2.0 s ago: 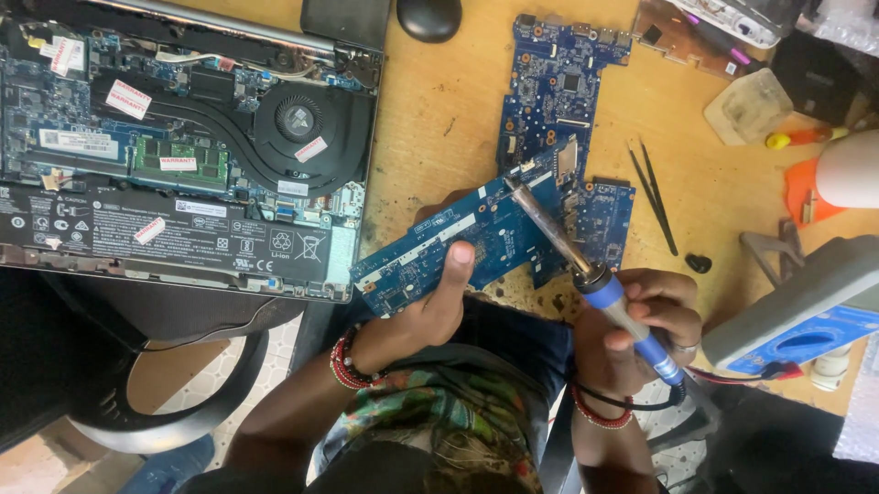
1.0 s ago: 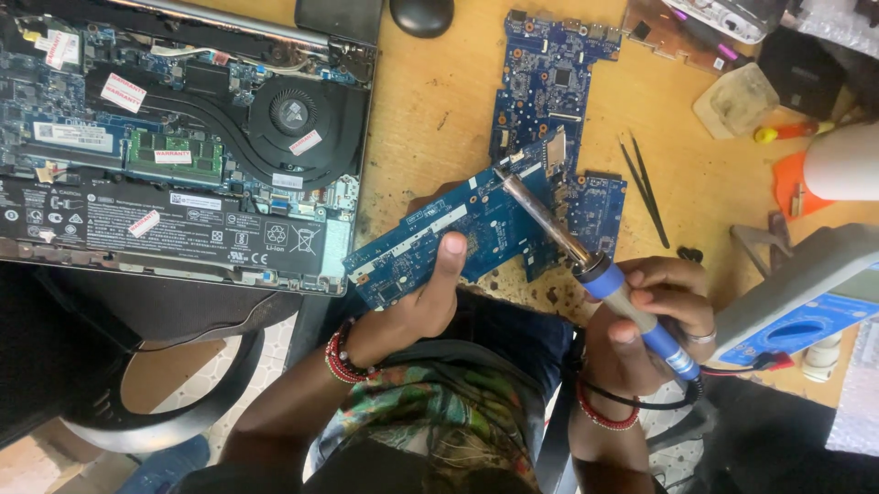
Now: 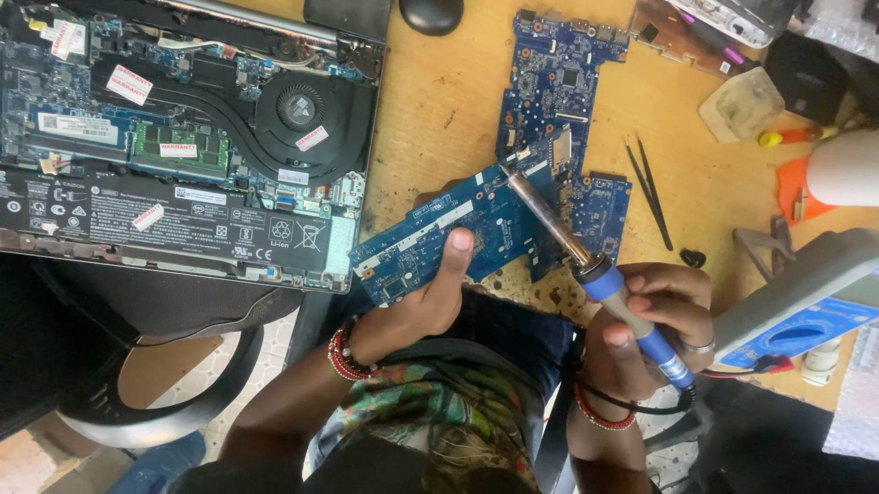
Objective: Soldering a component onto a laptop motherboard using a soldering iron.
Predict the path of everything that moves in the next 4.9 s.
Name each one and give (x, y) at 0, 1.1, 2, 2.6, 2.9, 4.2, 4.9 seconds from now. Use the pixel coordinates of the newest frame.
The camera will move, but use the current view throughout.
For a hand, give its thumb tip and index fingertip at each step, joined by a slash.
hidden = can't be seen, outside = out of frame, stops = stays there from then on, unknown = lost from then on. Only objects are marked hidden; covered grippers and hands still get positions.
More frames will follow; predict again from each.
left hand: (472, 225)/(490, 215) (469, 218)/(490, 218) (467, 230)/(480, 195) (467, 230)/(478, 190) (472, 230)/(481, 189) (471, 230)/(482, 189) (469, 218)/(488, 225)
right hand: (611, 331)/(637, 305) (625, 317)/(646, 297) (624, 326)/(643, 301) (628, 330)/(654, 307) (627, 328)/(646, 303) (619, 339)/(642, 319) (617, 335)/(641, 316)

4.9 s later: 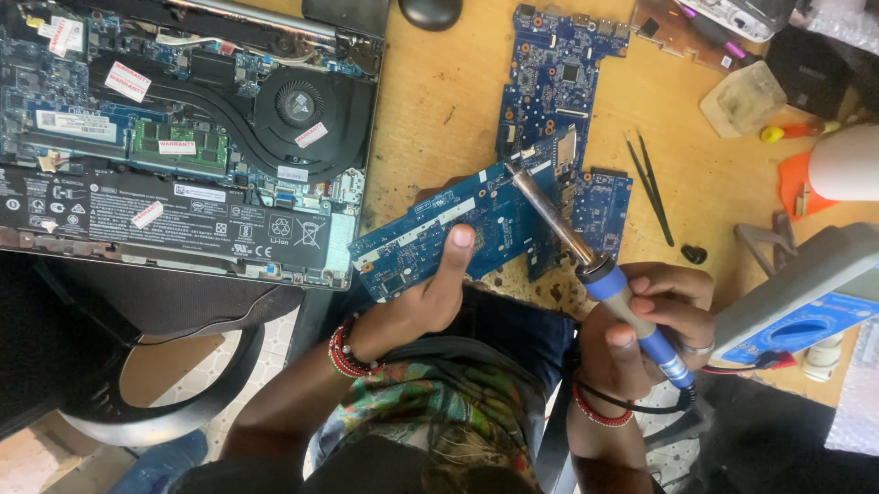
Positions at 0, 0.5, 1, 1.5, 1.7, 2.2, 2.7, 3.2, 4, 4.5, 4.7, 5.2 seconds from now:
blue and grey soldering iron: (604, 281) (609, 282) (636, 264) (618, 284) (612, 282) stops
left hand: (469, 215)/(489, 222) (469, 214)/(489, 218) (471, 225)/(488, 193) (474, 221)/(488, 184) (474, 219)/(484, 180) (484, 201)/(496, 206) (478, 202)/(499, 213) (480, 206)/(497, 219) (477, 209)/(499, 210) (483, 208)/(501, 203) (489, 203)/(505, 196) (477, 222)/(486, 185)
right hand: (618, 332)/(643, 314) (628, 337)/(650, 318) (662, 319)/(677, 290) (636, 342)/(658, 323) (632, 335)/(654, 313) (628, 330)/(649, 312) (617, 332)/(641, 314) (622, 331)/(645, 315) stops

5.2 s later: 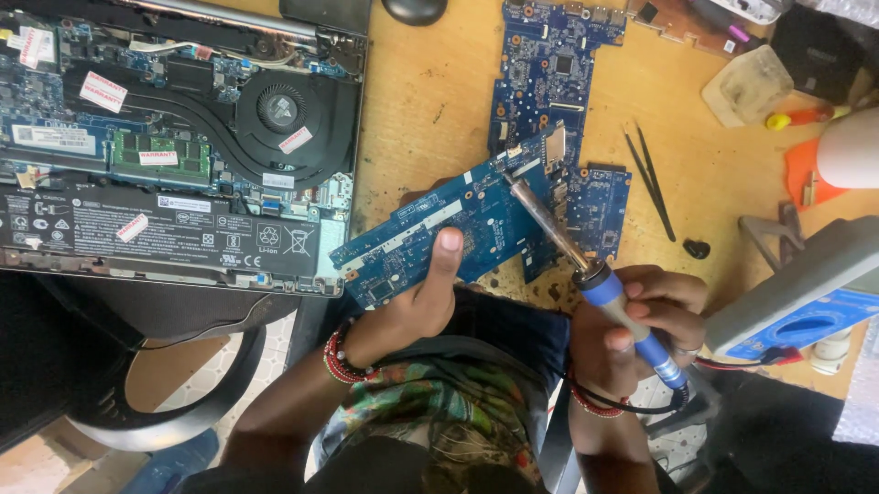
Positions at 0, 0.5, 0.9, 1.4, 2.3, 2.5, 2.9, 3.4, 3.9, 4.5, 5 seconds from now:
left hand: (457, 231)/(468, 191) (457, 229)/(474, 195) (455, 229)/(467, 204) (454, 225)/(478, 225) (456, 231)/(472, 212) (454, 222)/(479, 219) (460, 225)/(479, 228) (457, 221)/(482, 219) (453, 232)/(468, 226) (454, 230)/(468, 202) (453, 230)/(467, 205)

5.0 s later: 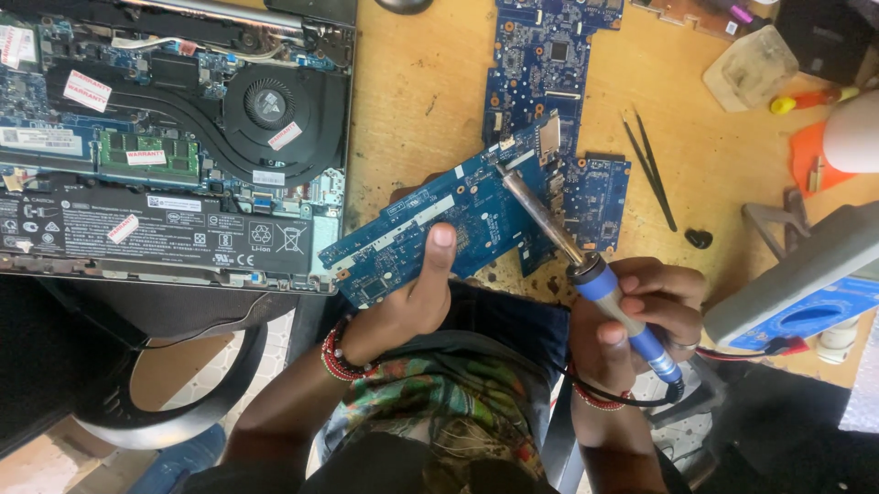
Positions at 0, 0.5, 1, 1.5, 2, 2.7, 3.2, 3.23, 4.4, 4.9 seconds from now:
right hand: (614, 331)/(636, 313) (615, 332)/(640, 313) (614, 332)/(638, 313) (608, 332)/(634, 315) (605, 332)/(631, 319) (608, 329)/(634, 316) (609, 333)/(635, 320) (611, 333)/(636, 320) (593, 334)/(621, 320) (586, 334)/(614, 319)

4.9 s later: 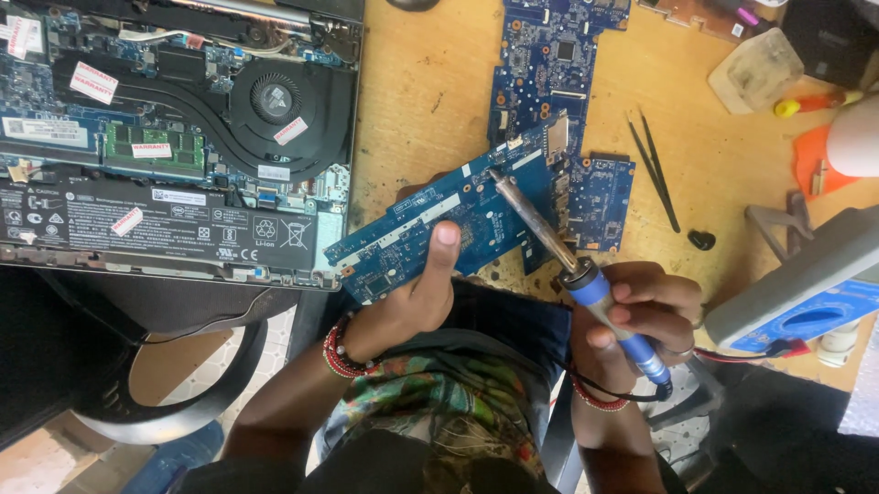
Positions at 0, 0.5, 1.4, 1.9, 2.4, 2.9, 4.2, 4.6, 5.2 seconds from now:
blue and grey soldering iron: (586, 285) (587, 283) (589, 285) (590, 286) (589, 285) (591, 285) (635, 233) (623, 237) (694, 250)
teal-blue motherboard with white stripe: (445, 220) (445, 219) (446, 219) (447, 221) (446, 221) (446, 220) (462, 191) (453, 184) (486, 177)
left hand: (453, 225)/(468, 198) (451, 214)/(482, 202) (453, 224)/(470, 188) (453, 227)/(467, 188) (454, 226)/(471, 190) (455, 225)/(468, 186) (460, 225)/(453, 198) (475, 229)/(468, 191) (485, 210)/(493, 186)
right hand: (589, 336)/(617, 321) (590, 329)/(616, 322) (597, 333)/(623, 321) (581, 332)/(609, 320) (592, 334)/(622, 321) (599, 341)/(625, 322) (615, 265)/(643, 255) (614, 265)/(642, 260) (662, 280)/(701, 295)

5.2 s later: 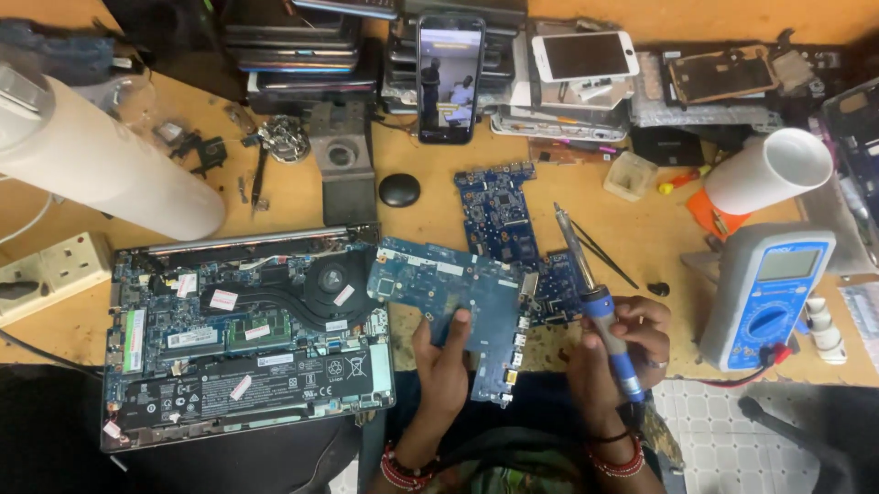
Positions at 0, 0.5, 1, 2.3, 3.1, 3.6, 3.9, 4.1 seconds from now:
blue and grey soldering iron: (597, 305) (572, 333) stops
left hand: (461, 317)/(465, 303) (447, 315)/(450, 315) (453, 319)/(456, 314) (456, 319)/(459, 334) (459, 321)/(465, 328) (458, 320)/(464, 328) (456, 319)/(459, 336) (459, 320)/(466, 324)
right hand: (588, 329)/(619, 332) (583, 355)/(601, 346) (595, 360)/(610, 350) stops

